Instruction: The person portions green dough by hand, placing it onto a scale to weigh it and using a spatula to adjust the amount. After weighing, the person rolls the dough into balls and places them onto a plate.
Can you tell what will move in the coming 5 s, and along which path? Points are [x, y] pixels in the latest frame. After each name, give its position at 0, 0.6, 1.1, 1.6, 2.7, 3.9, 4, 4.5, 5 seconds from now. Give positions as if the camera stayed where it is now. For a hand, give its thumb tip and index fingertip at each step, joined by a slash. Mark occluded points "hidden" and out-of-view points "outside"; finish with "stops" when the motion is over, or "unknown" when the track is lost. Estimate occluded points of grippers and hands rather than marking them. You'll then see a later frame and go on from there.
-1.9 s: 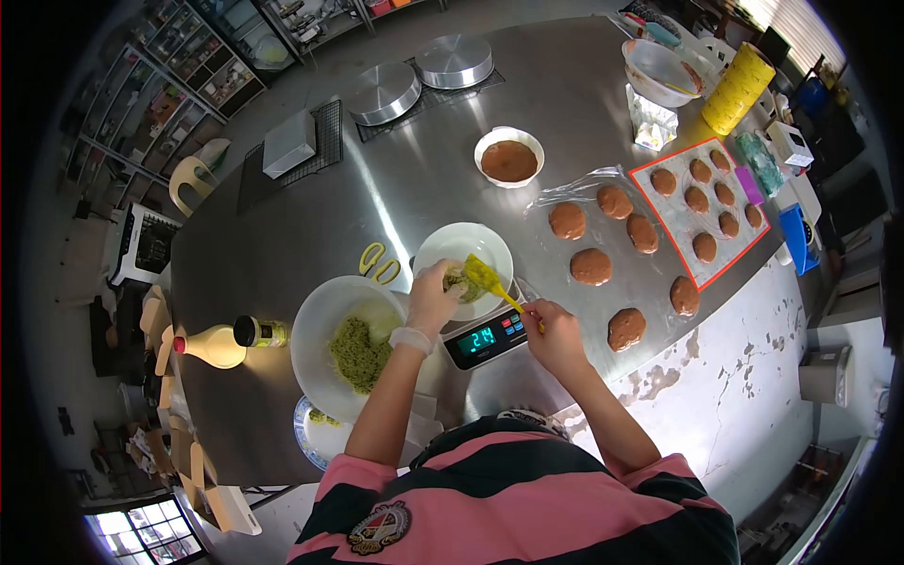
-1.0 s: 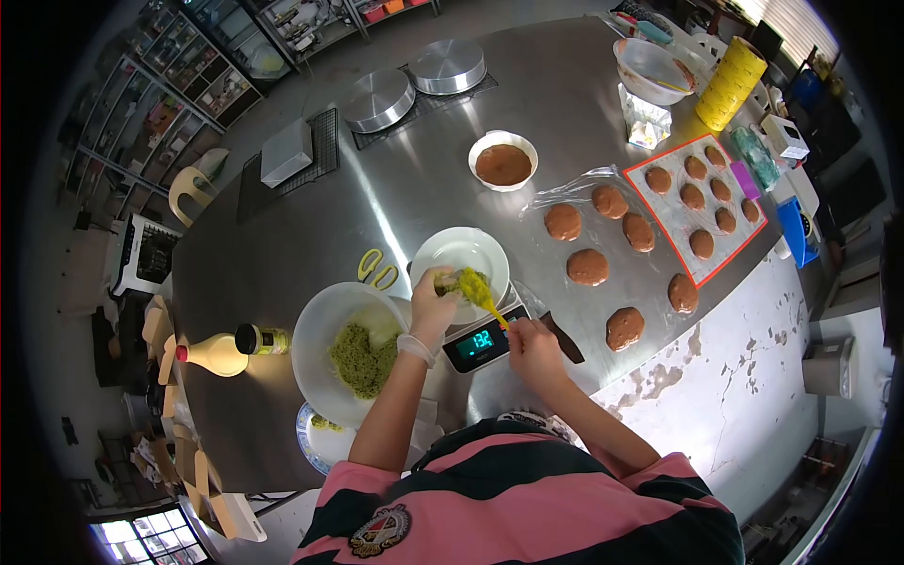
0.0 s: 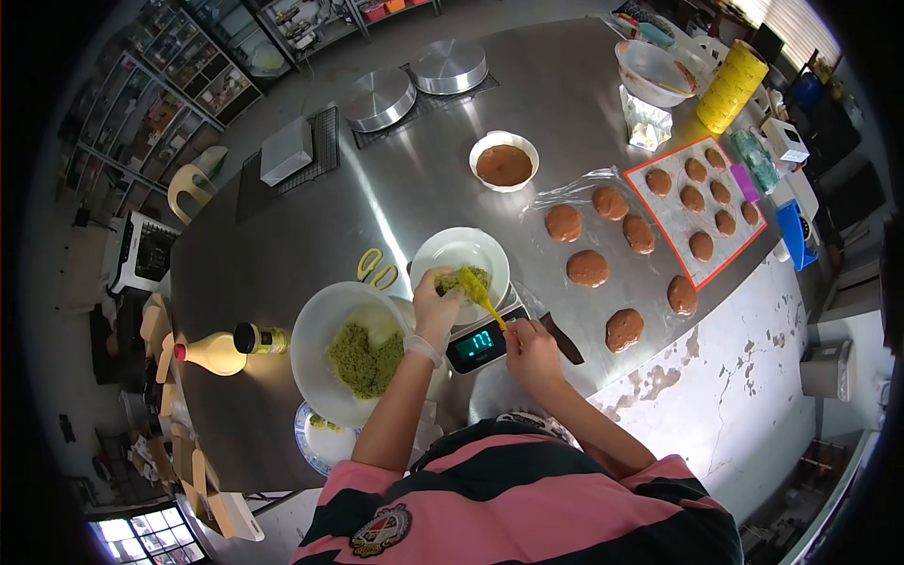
yellow spatula: [482, 297] [495, 283] [488, 282] [509, 271] [485, 285] [497, 280] [492, 281] [400, 304] [329, 351]
green dough ball: [479, 280] [479, 280] [479, 280] [479, 280] [479, 280] [471, 272] [461, 273] [366, 311] [321, 360]
small clump of green dough: [446, 282] [440, 281] [442, 270] [403, 292] [338, 360] hidden hidden hidden hidden
left hand: [461, 287]/[452, 270] [454, 288]/[446, 267] [451, 274]/[442, 252] [407, 297]/[406, 274] [317, 356]/[333, 340] [479, 283]/[466, 253] [473, 282]/[460, 254] [341, 305]/[355, 289] [305, 355]/[310, 338]
right hand: [509, 333]/[510, 330] [524, 319]/[527, 316] [519, 319]/[520, 313] [538, 305]/[539, 300] [514, 315]/[516, 309] [526, 309]/[527, 306] [522, 312]/[524, 308] [445, 326]/[444, 317] [370, 369]/[367, 361]

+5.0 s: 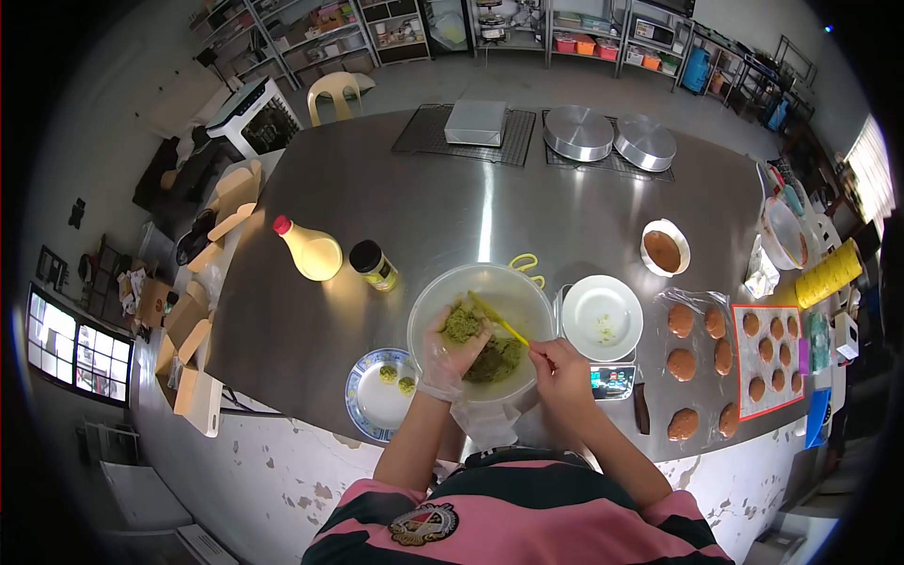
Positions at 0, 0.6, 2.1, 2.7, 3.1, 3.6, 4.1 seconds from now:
left hand: [445, 310]/[462, 298] [451, 309]/[467, 300] [467, 296]/[481, 277] [462, 306]/[489, 277] [465, 302]/[498, 277] [446, 287]/[478, 268] [444, 288]/[477, 263]
right hand: [534, 355]/[533, 347] [536, 357]/[535, 350] [541, 369]/[541, 357] [541, 356]/[539, 348] [562, 353]/[556, 345] [540, 371]/[536, 362] [544, 367]/[541, 359]

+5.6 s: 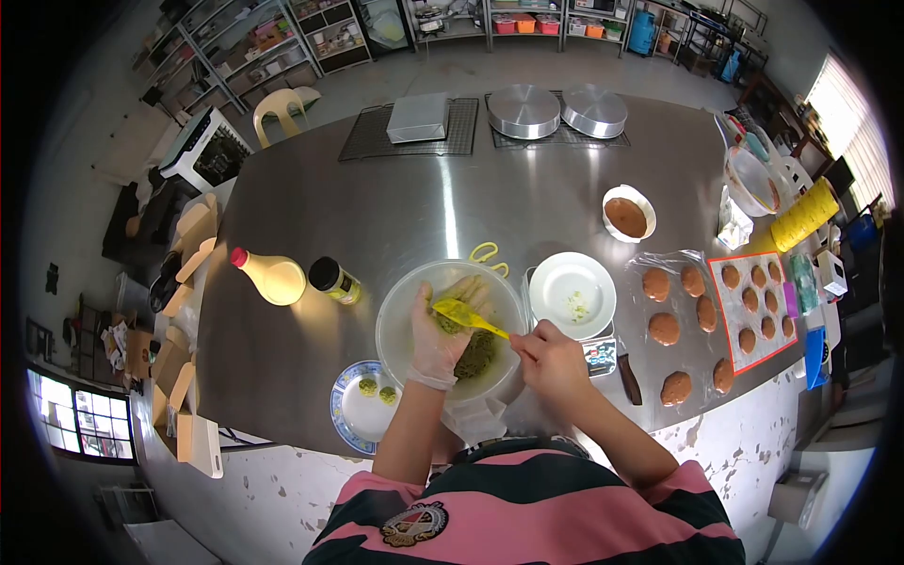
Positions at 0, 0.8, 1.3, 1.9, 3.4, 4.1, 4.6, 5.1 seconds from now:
left hand: [423, 282]/[470, 277] [402, 289]/[446, 260] [429, 280]/[461, 269] [434, 283]/[452, 263] [416, 282]/[462, 260] [420, 287]/[442, 271] [410, 285]/[435, 273] [413, 288]/[434, 262]
right hand: [520, 347]/[514, 340] [521, 342]/[518, 333] [522, 347]/[520, 338] [515, 354]/[512, 343] [506, 361]/[504, 354] [510, 357]/[508, 345] [527, 346]/[521, 334] [515, 357]/[511, 344]

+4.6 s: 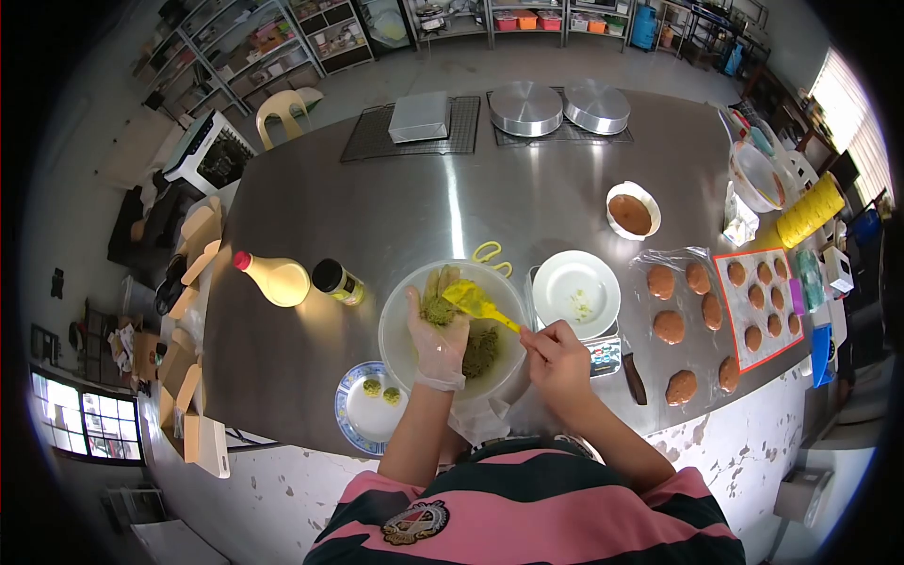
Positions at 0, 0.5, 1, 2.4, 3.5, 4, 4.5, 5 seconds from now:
yellow spatula: [484, 309] [469, 326] [456, 339] [474, 318] [469, 333] [478, 333] [486, 330] [489, 328]
green dough ball: [438, 309] [438, 319] [436, 312] [447, 320] [351, 402] stops
left hand: [411, 287]/[436, 274] [414, 290]/[434, 263] [398, 292]/[423, 260] [430, 296]/[445, 273] [355, 405]/[352, 385] [333, 408]/[318, 381] [440, 347]/[434, 319] [351, 406]/[344, 381]
right hand: [529, 347]/[522, 335] [516, 358]/[512, 345] [502, 372]/[499, 362] [513, 355]/[512, 345] [501, 365]/[501, 356] [508, 355]/[509, 347] [513, 342]/[515, 340] [522, 337]/[522, 334]

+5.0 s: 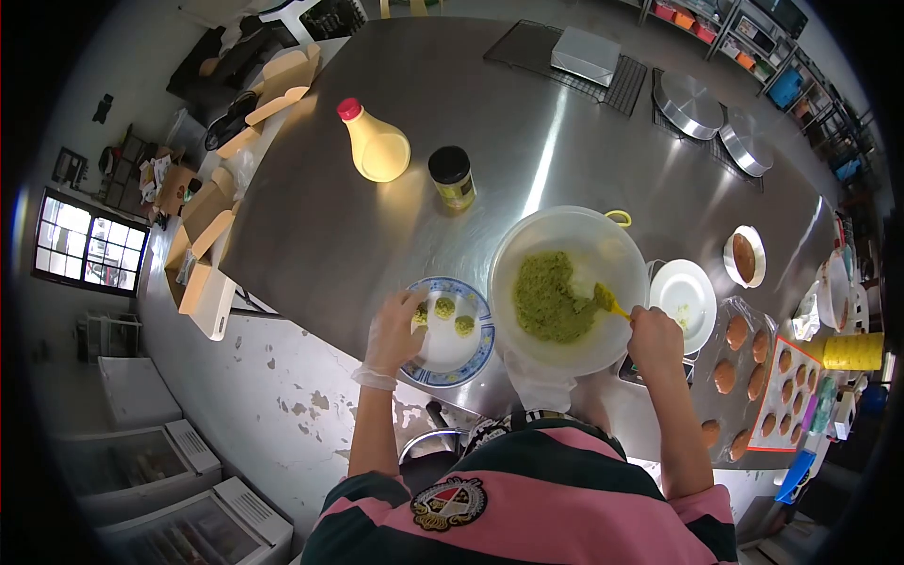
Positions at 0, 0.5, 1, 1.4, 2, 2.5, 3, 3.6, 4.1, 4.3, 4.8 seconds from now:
yellow spatula: [610, 302] [611, 302] [612, 301] [611, 286] [588, 320] [624, 290] [622, 296] [599, 318] [609, 297] [600, 305] [630, 295]
left hand: [422, 324]/[426, 292] [420, 324]/[421, 294] [408, 320]/[415, 294] [504, 298]/[499, 257] [532, 247]/[593, 253] [525, 261]/[599, 266] [509, 256]/[576, 247] [516, 256]/[574, 252] [550, 262]/[588, 252] [599, 281]/[570, 231] [582, 268]/[558, 226]
right hand: [640, 328]/[638, 325] [641, 330]/[639, 325] [641, 329]/[639, 324] [639, 318]/[639, 314] [612, 363]/[613, 347] [641, 338]/[642, 321] [639, 346]/[642, 324] [622, 365]/[624, 347] [627, 344]/[628, 334] [619, 354]/[613, 349] [648, 336]/[648, 328]

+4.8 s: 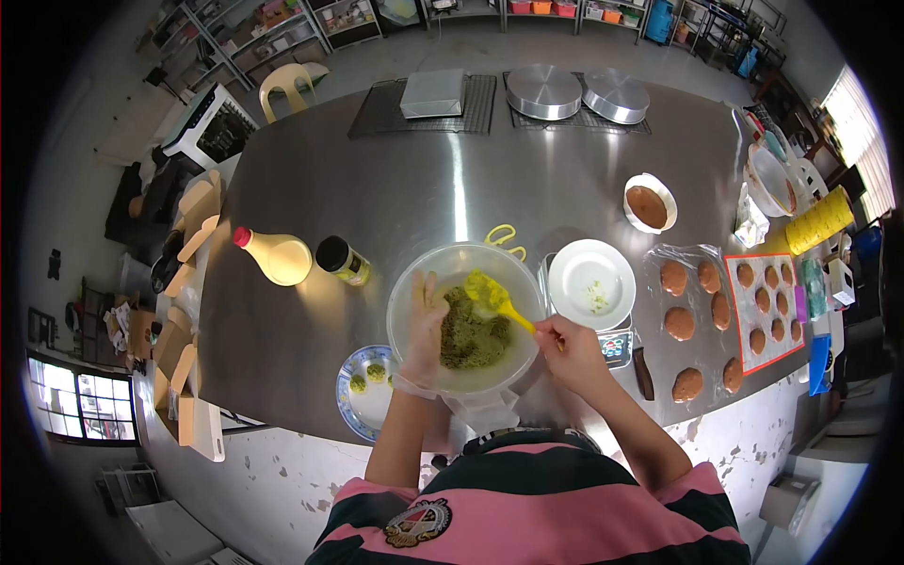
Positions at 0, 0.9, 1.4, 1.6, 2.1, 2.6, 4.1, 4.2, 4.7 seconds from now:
yellow spatula: [503, 305] [496, 315] [486, 317] [481, 318] [475, 321] [496, 316] [474, 315] [470, 319] [493, 305]
left hand: [444, 302]/[424, 272] [405, 293]/[420, 286] [420, 298]/[436, 295] [423, 299]/[437, 297] [418, 295]/[437, 295] [400, 306]/[414, 285] [420, 297]/[449, 277] [425, 297]/[449, 276] [422, 300]/[438, 279]
right hand: [536, 334]/[535, 326] [518, 331]/[519, 329] [505, 326]/[505, 321] [500, 334]/[503, 326] [495, 329]/[495, 326] [531, 336]/[526, 326] [517, 341]/[513, 333] [514, 350]/[507, 341] [530, 331]/[528, 324]

